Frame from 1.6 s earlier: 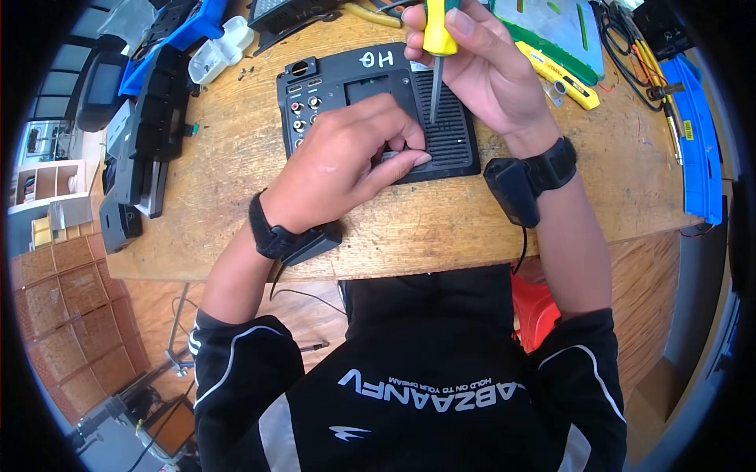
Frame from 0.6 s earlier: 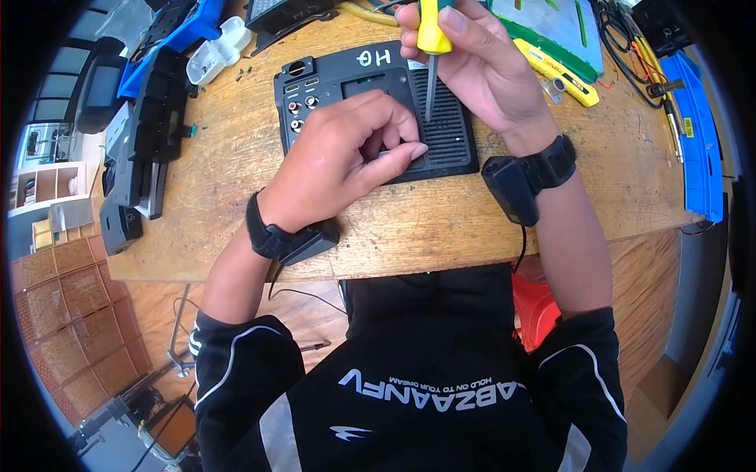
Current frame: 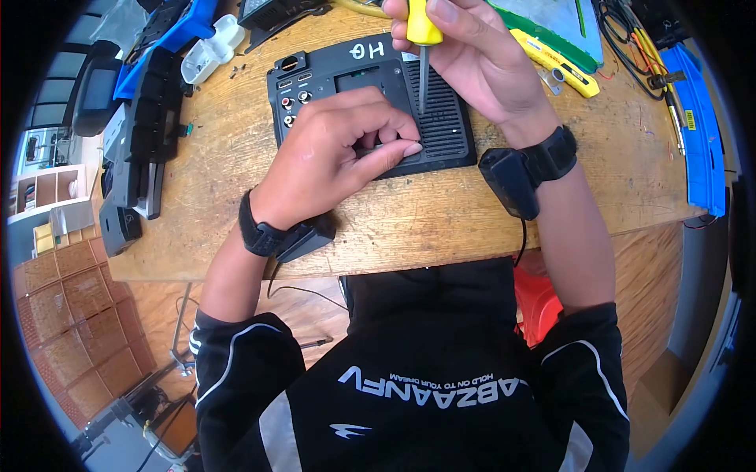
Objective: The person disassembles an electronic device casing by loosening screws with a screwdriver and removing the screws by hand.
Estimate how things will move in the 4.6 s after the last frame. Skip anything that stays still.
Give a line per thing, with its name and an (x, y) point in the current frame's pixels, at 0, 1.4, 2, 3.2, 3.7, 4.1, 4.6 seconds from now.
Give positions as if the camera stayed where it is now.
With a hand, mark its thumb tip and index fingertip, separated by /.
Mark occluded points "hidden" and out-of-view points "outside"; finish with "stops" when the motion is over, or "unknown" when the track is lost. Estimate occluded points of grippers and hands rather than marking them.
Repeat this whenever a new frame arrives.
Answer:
green and yellow screwdriver: (424, 26) (405, 60) (398, 68) (407, 89) (420, 79) (412, 77) (409, 85)
left hand: (405, 152)/(409, 136) (402, 155)/(404, 140) (398, 158)/(401, 135) (403, 147)/(405, 125) (405, 151)/(402, 128) (406, 150)/(408, 123) (405, 147)/(412, 118)
right hand: (437, 10)/outside (403, 63)/(359, 16) (414, 97)/(357, 41) (450, 145)/(366, 60) (404, 134)/(352, 85) (429, 104)/(349, 76) (425, 96)/(358, 74)

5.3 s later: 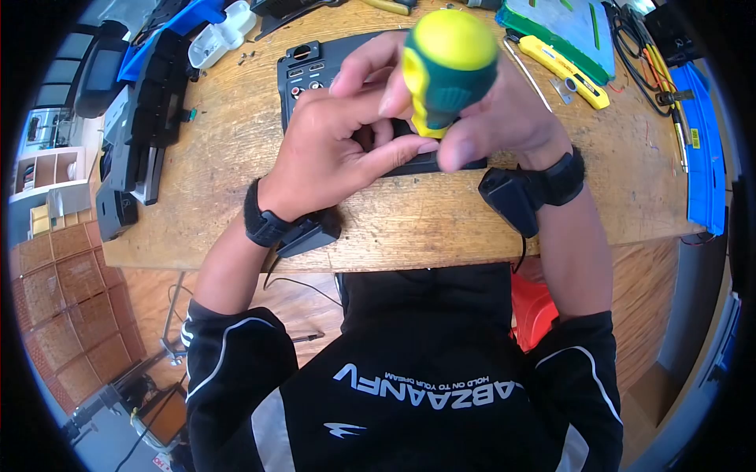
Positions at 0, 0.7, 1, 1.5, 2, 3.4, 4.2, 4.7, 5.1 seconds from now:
green and yellow screwdriver: (439, 100) (444, 72) (438, 74) (455, 72) (447, 72) outside outside stops
small metal screw: hidden hidden hidden hidden hidden hidden hidden (242, 59) (265, 67)
left hand: (421, 144)/(428, 106) (424, 147)/(431, 116) (420, 147)/(427, 115) (419, 151)/(420, 124) (425, 153)/(430, 116) (223, 56)/(222, 56) (237, 70)/(233, 71) (237, 65)/(235, 64) (235, 63)/(233, 66)
right hand: (436, 155)/(355, 86) (435, 107)/(374, 84) (454, 126)/(378, 71) (451, 130)/(384, 84) (479, 98)/(366, 73) outside outside stops

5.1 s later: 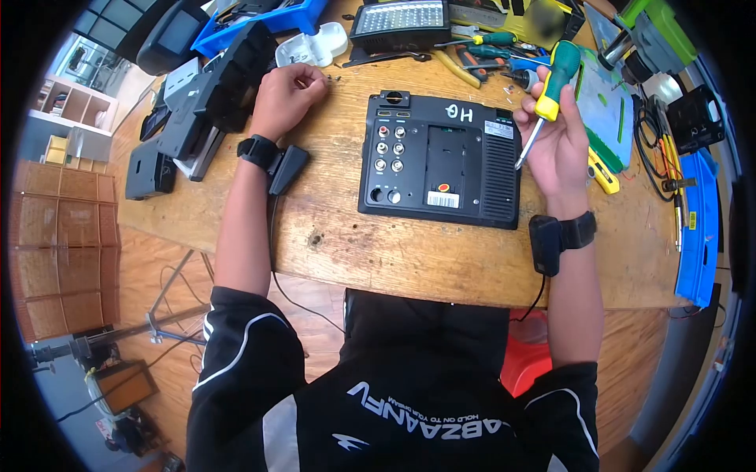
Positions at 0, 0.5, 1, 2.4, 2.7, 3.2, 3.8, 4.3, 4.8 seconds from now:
green and yellow screwdriver: (549, 100) (547, 99) (546, 97) (386, 67) (402, 73) (414, 92) (407, 78) (409, 76) (418, 73)
small metal screw: (354, 96) (401, 130) (420, 129) stops
left hand: (324, 81)/(318, 82) (395, 127)/(395, 121) (411, 133)/(409, 125) (415, 114)/(410, 103) (416, 116)/(414, 102) (415, 126)/(409, 107) (414, 121)/(416, 96) (415, 125)/(417, 103) (411, 124)/(410, 98)
right hand: (572, 90)/(535, 69) (571, 89)/(531, 66) (565, 85)/(542, 72) (514, 96)/(504, 72) (518, 92)/(503, 73) (517, 94)/(500, 78) (514, 94)/(496, 80) (510, 95)/(495, 83) (508, 95)/(494, 82)

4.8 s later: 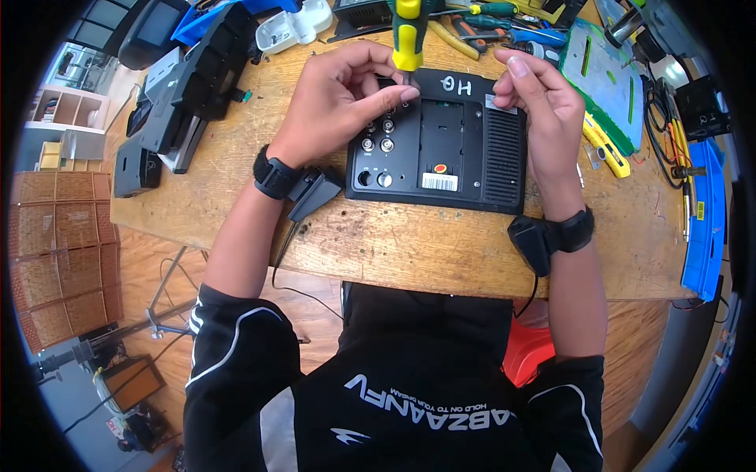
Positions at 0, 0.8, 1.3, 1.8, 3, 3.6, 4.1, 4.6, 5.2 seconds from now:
green and yellow screwdriver: (408, 42) (391, 41) (397, 38) (383, 41) (388, 47) (412, 49) (502, 90) (538, 76) (539, 76)
left hand: (402, 98)/(400, 70) (407, 95)/(408, 52) (406, 89)/(403, 45) (409, 91)/(403, 44) (393, 96)/(396, 58) (404, 96)/(406, 61) (400, 78)/(398, 65) (281, 41)/(278, 33) (313, 59)/(310, 50)
right hand: (512, 65)/(495, 51) (511, 67)/(494, 52) (509, 66)/(494, 54) (509, 65)/(493, 53) (505, 66)/(490, 53) (478, 89)/(477, 64) (480, 90)/(475, 76) (528, 61)/(514, 60) (536, 58)/(513, 59)

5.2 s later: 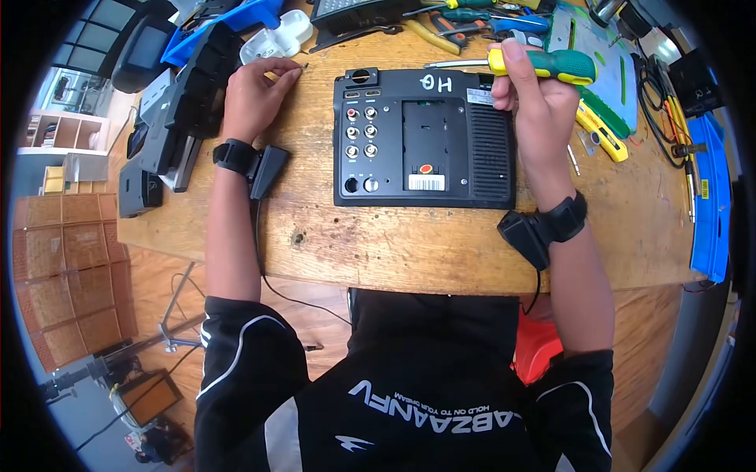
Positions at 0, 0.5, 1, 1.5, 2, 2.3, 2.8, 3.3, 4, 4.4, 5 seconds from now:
green and yellow screwdriver: (516, 64) (515, 66) (494, 74) (493, 75) (494, 73) (495, 75) (478, 103) (461, 118) (456, 118) (438, 136) (409, 114)
small metal screw: (304, 66) (319, 71) (387, 182) (391, 183) (391, 180) hidden hidden hidden (384, 179) stops
left hand: (296, 71)/(293, 62) (306, 74)/(314, 75) (371, 178)/(375, 174) (372, 179)/(382, 175) (371, 177)/(385, 171) (384, 184)/(383, 173) (378, 185)/(376, 176) (374, 186)/(373, 176) (367, 190)/(383, 168) (397, 176)/(404, 154) (380, 169)/(389, 149)
right hand: (510, 45)/(488, 50) (509, 49)/(487, 57) (474, 68)/(469, 71) (470, 66)/(468, 69) (468, 69)/(466, 75) (466, 69)/(463, 72) (438, 109)/(433, 105) (439, 113)/(429, 112) (426, 115)/(429, 112) (397, 157)/(420, 114) (414, 220)/(387, 111)

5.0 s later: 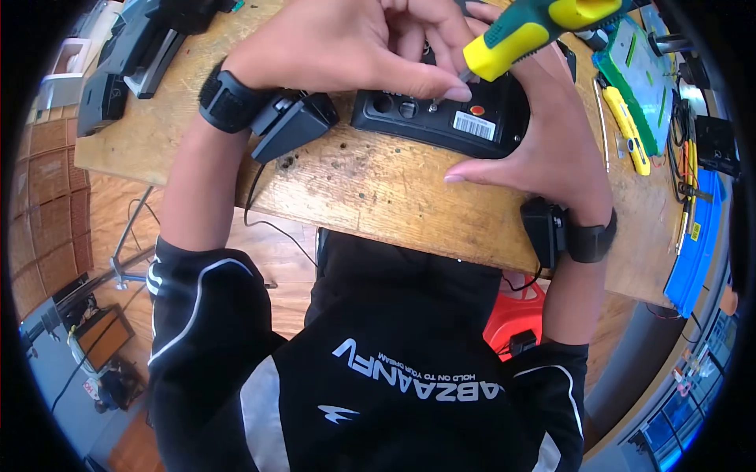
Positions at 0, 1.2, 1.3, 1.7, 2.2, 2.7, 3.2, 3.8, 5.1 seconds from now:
green and yellow screwdriver: (510, 41) (499, 43) (506, 49) (496, 43) (446, 32) (455, 43) (443, 26) (475, 39) (493, 81)
left hand: (447, 91)/(464, 71) (440, 90)/(457, 74) (435, 96)/(456, 84) (439, 99)/(422, 74) (429, 102)/(446, 69) (438, 90)/(439, 68) (437, 93)/(465, 61) (428, 97)/(456, 46) (444, 99)/(463, 76)
right hand: (452, 167)/(461, 30) (464, 147)/(471, 37) (463, 146)/(469, 37) (462, 149)/(475, 44) (460, 155)/(471, 36) (459, 158)/(468, 39) (457, 159)/(468, 40) (459, 155)/(469, 39) (466, 144)/(491, 24)

